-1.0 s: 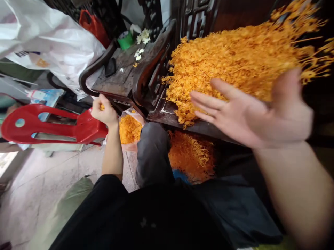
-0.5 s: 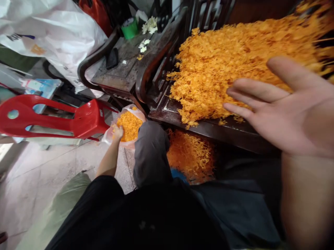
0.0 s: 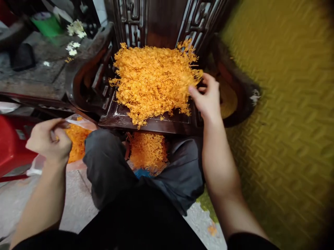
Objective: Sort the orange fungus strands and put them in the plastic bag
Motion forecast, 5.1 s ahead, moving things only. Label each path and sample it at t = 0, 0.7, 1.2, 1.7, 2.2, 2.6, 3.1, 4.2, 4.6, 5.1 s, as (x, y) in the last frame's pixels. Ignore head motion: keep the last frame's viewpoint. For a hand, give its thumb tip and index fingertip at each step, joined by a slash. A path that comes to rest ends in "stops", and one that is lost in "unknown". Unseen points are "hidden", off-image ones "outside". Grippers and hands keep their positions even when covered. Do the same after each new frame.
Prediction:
long branching orange fungus strand: hidden (176, 86) (245, 18) (251, 5) (138, 116) (139, 108) (139, 108) (127, 96) (141, 108) (130, 127)

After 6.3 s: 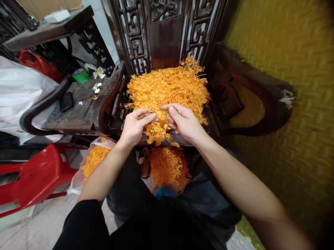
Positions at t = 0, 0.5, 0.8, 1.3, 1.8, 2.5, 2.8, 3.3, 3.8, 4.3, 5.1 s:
long branching orange fungus strand: (159, 128) (156, 138) (148, 135) (153, 126) (152, 132) (153, 131) (144, 127) (155, 129) (153, 129) (154, 131) (152, 133)
small bunch of orange fungus tips: hidden hidden hidden hidden hidden hidden (199, 106) (186, 107) (203, 104) (206, 101) (208, 98)
left hand: (158, 114)/(153, 111) (162, 116)/(154, 115) (146, 110)/(140, 108) (143, 102)/(140, 102) (158, 115)/(158, 111) (162, 111)/(157, 116) (134, 97)/(133, 102) (158, 106)/(153, 110) (147, 105)/(145, 109) (147, 106)/(148, 109) (145, 108)/(145, 113)
right hand: (166, 107)/(161, 113) (160, 114)/(163, 117) (185, 96)/(188, 103) (162, 118)/(153, 115) (157, 116)/(157, 118) (162, 118)/(164, 122) (188, 104)/(192, 106) (183, 109)/(182, 107) (200, 86)/(202, 103) (214, 80)/(190, 77) (154, 111)/(153, 115)

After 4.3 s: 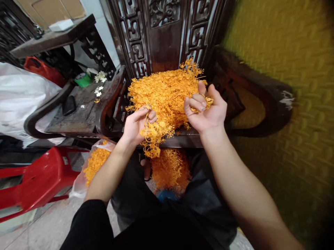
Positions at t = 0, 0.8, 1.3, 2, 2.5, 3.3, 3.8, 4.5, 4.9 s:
long branching orange fungus strand: (156, 133) (153, 135) (147, 137) (150, 133) (155, 130) (150, 132) (152, 132) (150, 132) (155, 127)
small bunch of orange fungus tips: (206, 103) (208, 100) (209, 98) (211, 95) hidden hidden hidden hidden hidden
left hand: (148, 109)/(149, 112) (146, 112)/(146, 116) (148, 117)/(141, 118) (152, 115)/(140, 116) (154, 113)/(142, 114) (150, 110)/(139, 113) (151, 107)/(140, 112) (144, 102)/(138, 107) (148, 103)/(138, 107)
right hand: (212, 83)/(189, 80) (155, 114)/(154, 118) (214, 80)/(211, 91) (204, 82)/(204, 97) (166, 113)/(161, 116) (160, 122)/(158, 123) (155, 124)/(154, 125) (151, 126)/(158, 137) (166, 109)/(165, 119)

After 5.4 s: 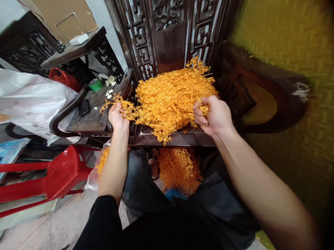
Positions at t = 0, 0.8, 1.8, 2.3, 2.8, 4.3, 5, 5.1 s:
long branching orange fungus strand: (128, 111) (158, 125) (161, 124) (155, 122) (164, 126) (167, 120) (161, 135) (162, 136)
small bunch of orange fungus tips: (203, 109) (192, 114) (177, 115) (211, 97) (178, 117) (207, 105) (202, 103) (202, 104)
left hand: (122, 97)/(122, 105) (155, 101)/(148, 108) unknown
right hand: (195, 102)/(194, 107) (189, 101)/(191, 111) (162, 114)/(167, 113) (193, 91)/(200, 100) (166, 115)/(166, 113) (207, 82)/(202, 93) (203, 91)/(201, 93) (193, 98)/(189, 96)

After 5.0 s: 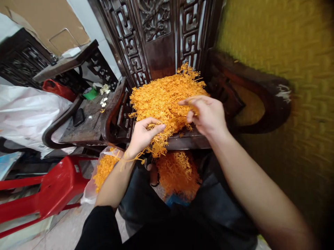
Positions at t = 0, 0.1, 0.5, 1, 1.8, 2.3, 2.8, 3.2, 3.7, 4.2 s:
long branching orange fungus strand: (156, 142) (157, 143) (155, 147) (154, 149) (159, 136) (159, 137) (166, 133) (162, 141) (159, 135) (161, 133)
small bunch of orange fungus tips: (193, 109) (192, 110) (225, 96) (218, 89) (182, 119) (190, 111) (198, 103) (204, 97) (196, 114) (185, 122)
left hand: (166, 126)/(161, 126) (168, 127)/(162, 127) (169, 135)/(162, 137) (169, 136)/(162, 137) (167, 129)/(156, 117) (156, 126)/(156, 114) (157, 126)/(161, 116) (157, 131)/(157, 121) (156, 124)/(148, 119) (159, 126)/(157, 123)
right hand: (192, 97)/(191, 99) (183, 104)/(180, 102) (213, 82)/(207, 96) (175, 98)/(170, 101) (165, 119)/(164, 116) (162, 131)/(156, 115) (177, 123)/(172, 117) (197, 100)/(196, 99) (186, 107)/(183, 100) (176, 107)/(174, 117)

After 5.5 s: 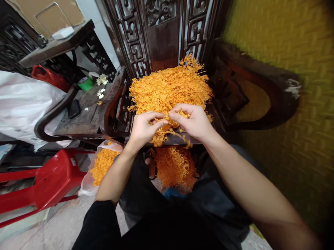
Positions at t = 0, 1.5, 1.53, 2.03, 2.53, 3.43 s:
long branching orange fungus strand: (163, 132) (165, 126) (165, 126) (166, 129) (167, 128) (160, 126)
small bunch of orange fungus tips: (183, 115) (186, 114) (186, 113) (186, 114) (233, 88) (235, 83)
left hand: (166, 122)/(165, 117) (169, 115)/(162, 111) (170, 117)/(163, 111) (173, 126)/(166, 121) (162, 117)/(155, 115) (149, 108)/(142, 109)
right hand: (168, 114)/(170, 117) (167, 119)/(165, 112) (170, 114)/(169, 104) (173, 114)/(175, 116) (187, 92)/(187, 88) (175, 106)/(173, 96)

